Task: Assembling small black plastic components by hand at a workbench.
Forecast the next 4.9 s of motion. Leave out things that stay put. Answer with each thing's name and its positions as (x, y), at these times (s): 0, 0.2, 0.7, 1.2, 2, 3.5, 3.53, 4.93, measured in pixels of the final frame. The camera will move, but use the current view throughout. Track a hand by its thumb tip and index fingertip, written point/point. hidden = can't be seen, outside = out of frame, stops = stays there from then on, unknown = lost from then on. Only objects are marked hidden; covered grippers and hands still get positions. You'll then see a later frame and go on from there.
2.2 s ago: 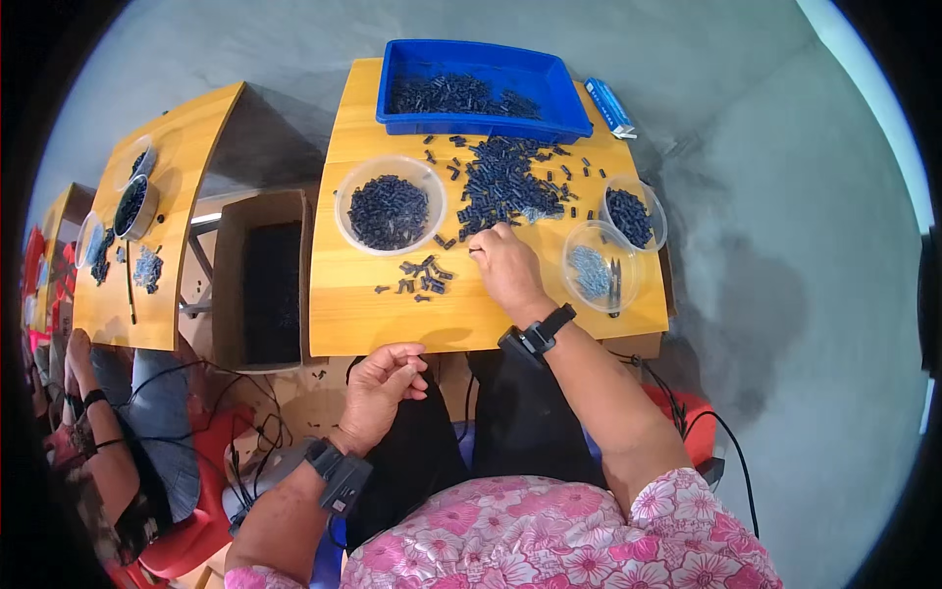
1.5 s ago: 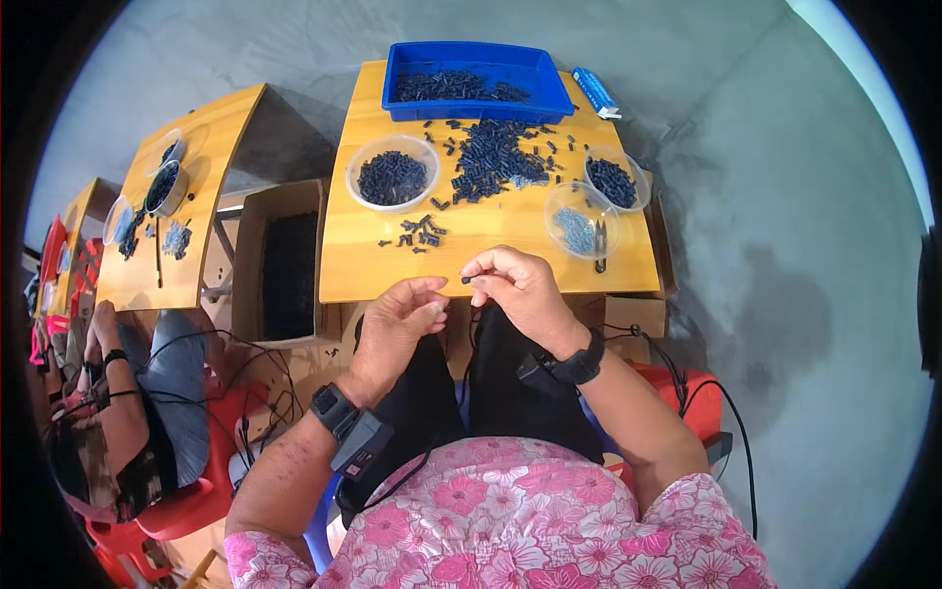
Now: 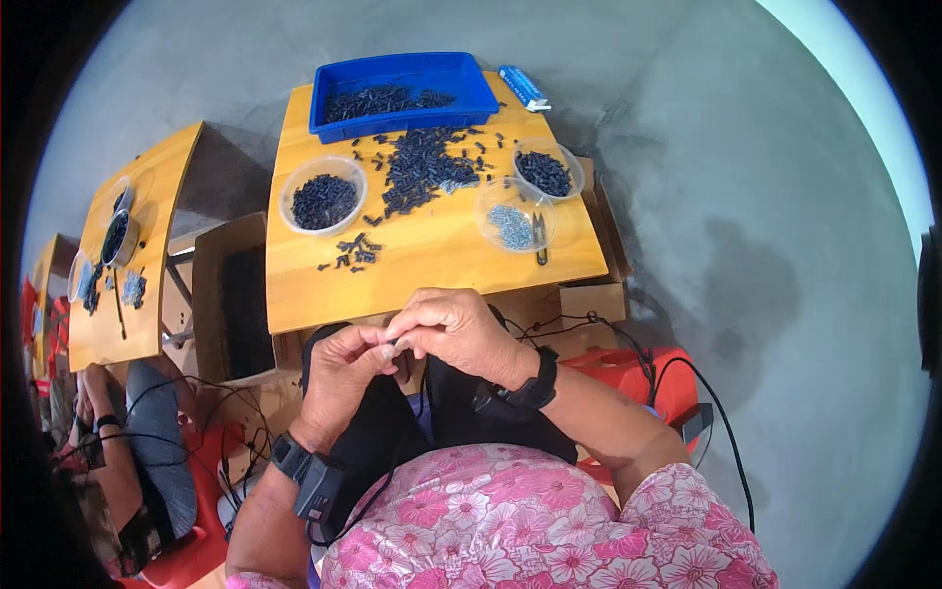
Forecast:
small black plastic housing: (391, 343) (399, 343) (393, 340) (400, 349) (391, 331) (412, 345) (411, 344) (404, 342)
tiny metal spring: hidden hidden hidden hidden (417, 255) (411, 342) (411, 341) hidden
left hand: (390, 349)/(395, 340) (397, 352)/(399, 346) (392, 348)/(392, 344) (398, 358)/(399, 354) (391, 340)/(391, 336) (411, 353)/(413, 347) (411, 351)/(413, 346) (403, 345)/(409, 339)
right hand: (405, 338)/(392, 336) (409, 340)/(401, 336) (501, 216)/(499, 214) (443, 216)/(440, 211) (421, 256)/(413, 245) (419, 338)/(408, 328) (419, 338)/(408, 326) (420, 340)/(401, 330)

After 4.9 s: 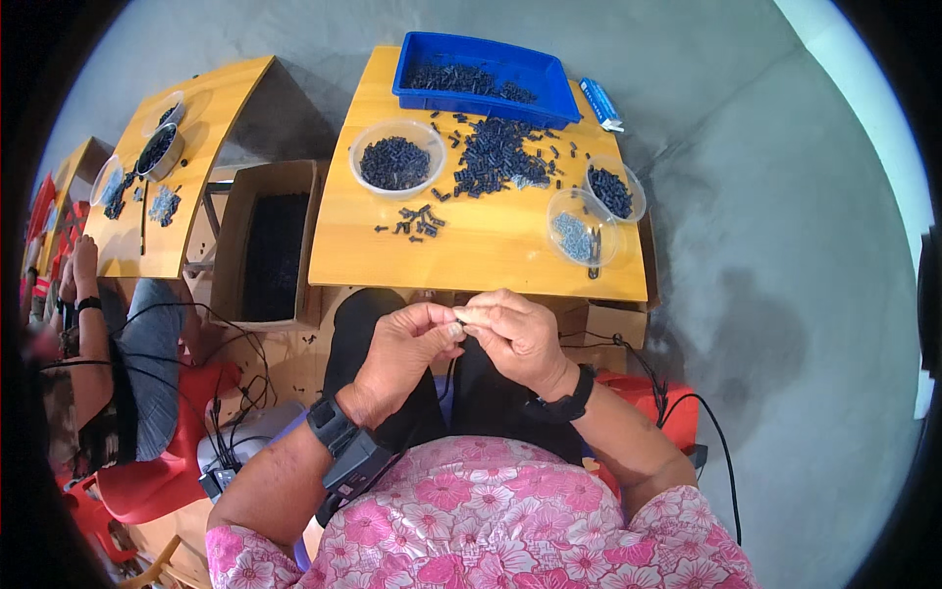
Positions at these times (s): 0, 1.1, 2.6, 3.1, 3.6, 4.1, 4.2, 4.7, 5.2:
small black plastic insert: hidden (430, 217) (469, 296) (469, 303) (466, 306) stops
right hand: (476, 324)/(463, 310) (442, 218)/(444, 215) (483, 289)/(475, 285) (485, 298)/(476, 295) (484, 303)/(476, 301) (484, 305)/(479, 300) (484, 305)/(478, 300) (479, 307)/(470, 302) (477, 300)/(473, 300)

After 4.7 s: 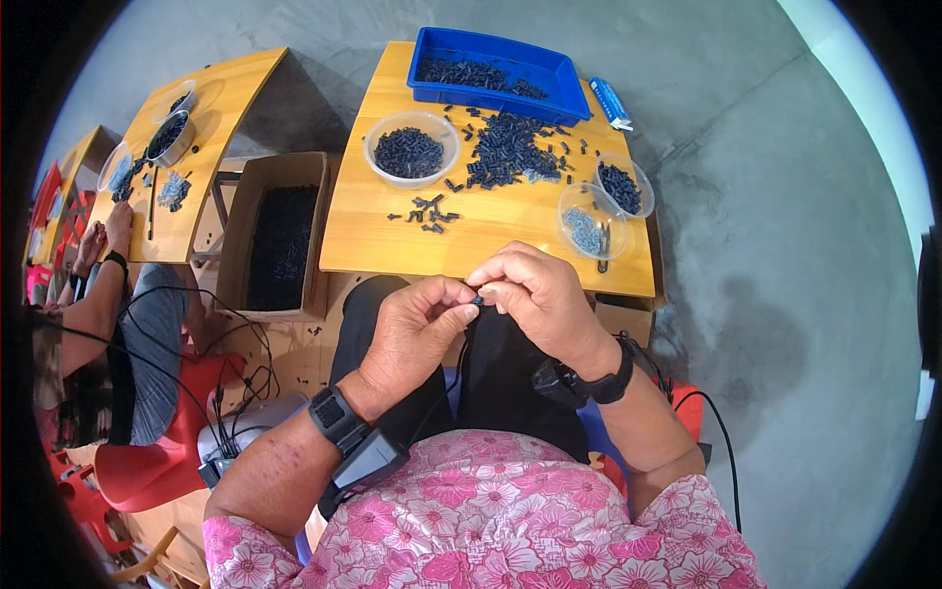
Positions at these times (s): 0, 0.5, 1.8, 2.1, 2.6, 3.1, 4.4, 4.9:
small black plastic housing: (477, 302) (477, 299) (469, 293) (469, 294) (464, 296) (460, 281) (471, 296) (469, 303)
small black plastic insert: (480, 299) (481, 296) (470, 287) (470, 289) (466, 291) (460, 275) (471, 288) (468, 295)
right hand: (492, 292)/(483, 287) (490, 285)/(485, 285) (485, 282)/(470, 281) (482, 289)/(467, 281) (479, 292)/(465, 282) (493, 266)/(470, 293) (468, 311)/(467, 281) (467, 323)/(467, 292)

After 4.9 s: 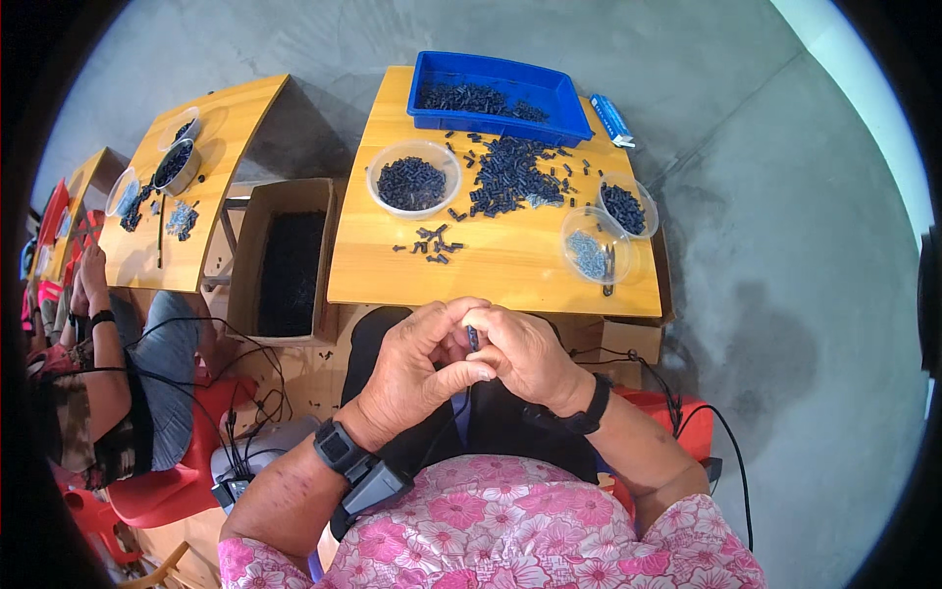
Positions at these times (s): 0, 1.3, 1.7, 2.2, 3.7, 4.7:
small black plastic housing: (473, 339) (476, 347) (477, 350) (474, 315) (467, 321) hidden
small black plastic insert: (471, 331) (473, 340) (473, 326) (474, 312) (469, 318) hidden
left hand: (493, 377)/(482, 307) (506, 383)/(486, 312) (497, 365)/(484, 321) (460, 330)/(471, 302) (454, 321)/(463, 330) (309, 250)/(321, 253)
right hand: (471, 358)/(470, 328) (471, 371)/(475, 341) (472, 362)/(472, 342) (479, 320)/(468, 327) (483, 319)/(468, 310) (510, 301)/(498, 290)

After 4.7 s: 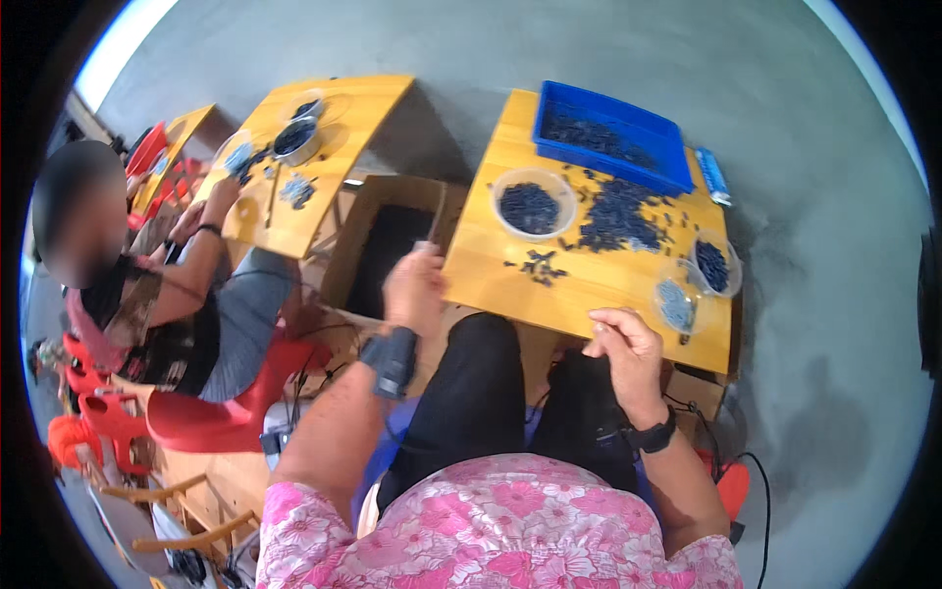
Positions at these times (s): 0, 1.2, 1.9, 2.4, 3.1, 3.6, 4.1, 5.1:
small black plastic housing: hidden (584, 253) (584, 289) hidden hidden (558, 459) (554, 457) (580, 391)
left hand: (422, 249)/(431, 253) (534, 342)/(533, 342) (536, 330)/(538, 333) (547, 378)/(552, 388) (550, 459)/(559, 463) (542, 451)/(555, 460) (550, 454)/(554, 463) (577, 386)/(576, 388)
right hand: (596, 329)/(588, 318) (586, 257)/(587, 253) (587, 290)/(586, 289) (561, 391)/(563, 381) (569, 460)/(563, 451) (568, 463)/(561, 458) (569, 459)/(564, 456) (633, 375)/(625, 370)

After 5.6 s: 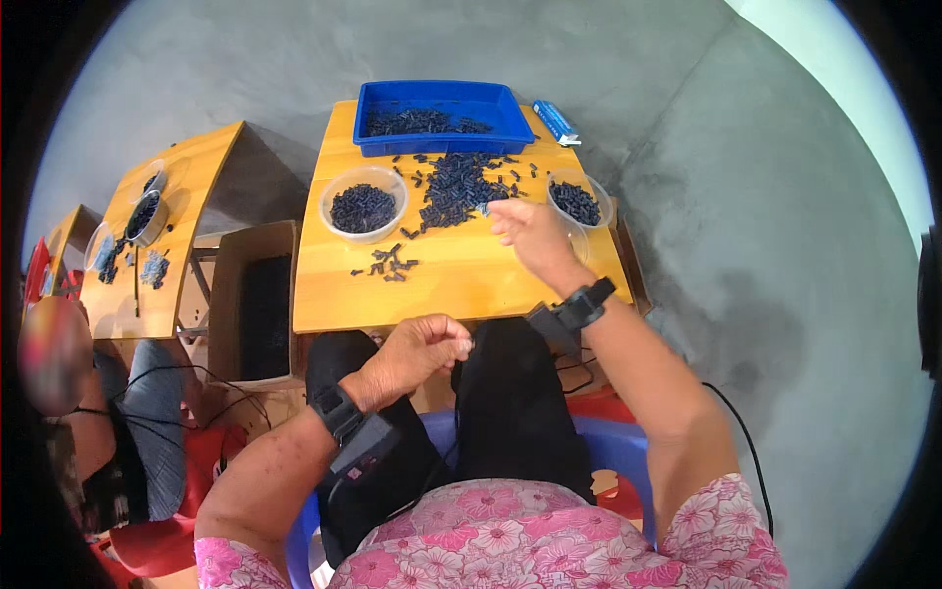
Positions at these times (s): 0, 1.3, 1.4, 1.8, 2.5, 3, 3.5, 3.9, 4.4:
small black plastic housing: (473, 343) (461, 362) (461, 362) (462, 364) (464, 365) (466, 366) (465, 361) (432, 300) (417, 347)
tiny metal spring: hidden hidden hidden hidden hidden hidden hidden (457, 275) (442, 334)
left hand: (467, 343)/(468, 347) (458, 369)/(459, 369) stops
right hand: (502, 221)/(493, 208) (487, 254)/(489, 234) (485, 253)/(488, 234) (470, 243)/(463, 228) (468, 237)/(465, 234) (467, 239)/(467, 238) (466, 249)/(465, 246) (460, 269)/(458, 250) (453, 327)/(438, 310)

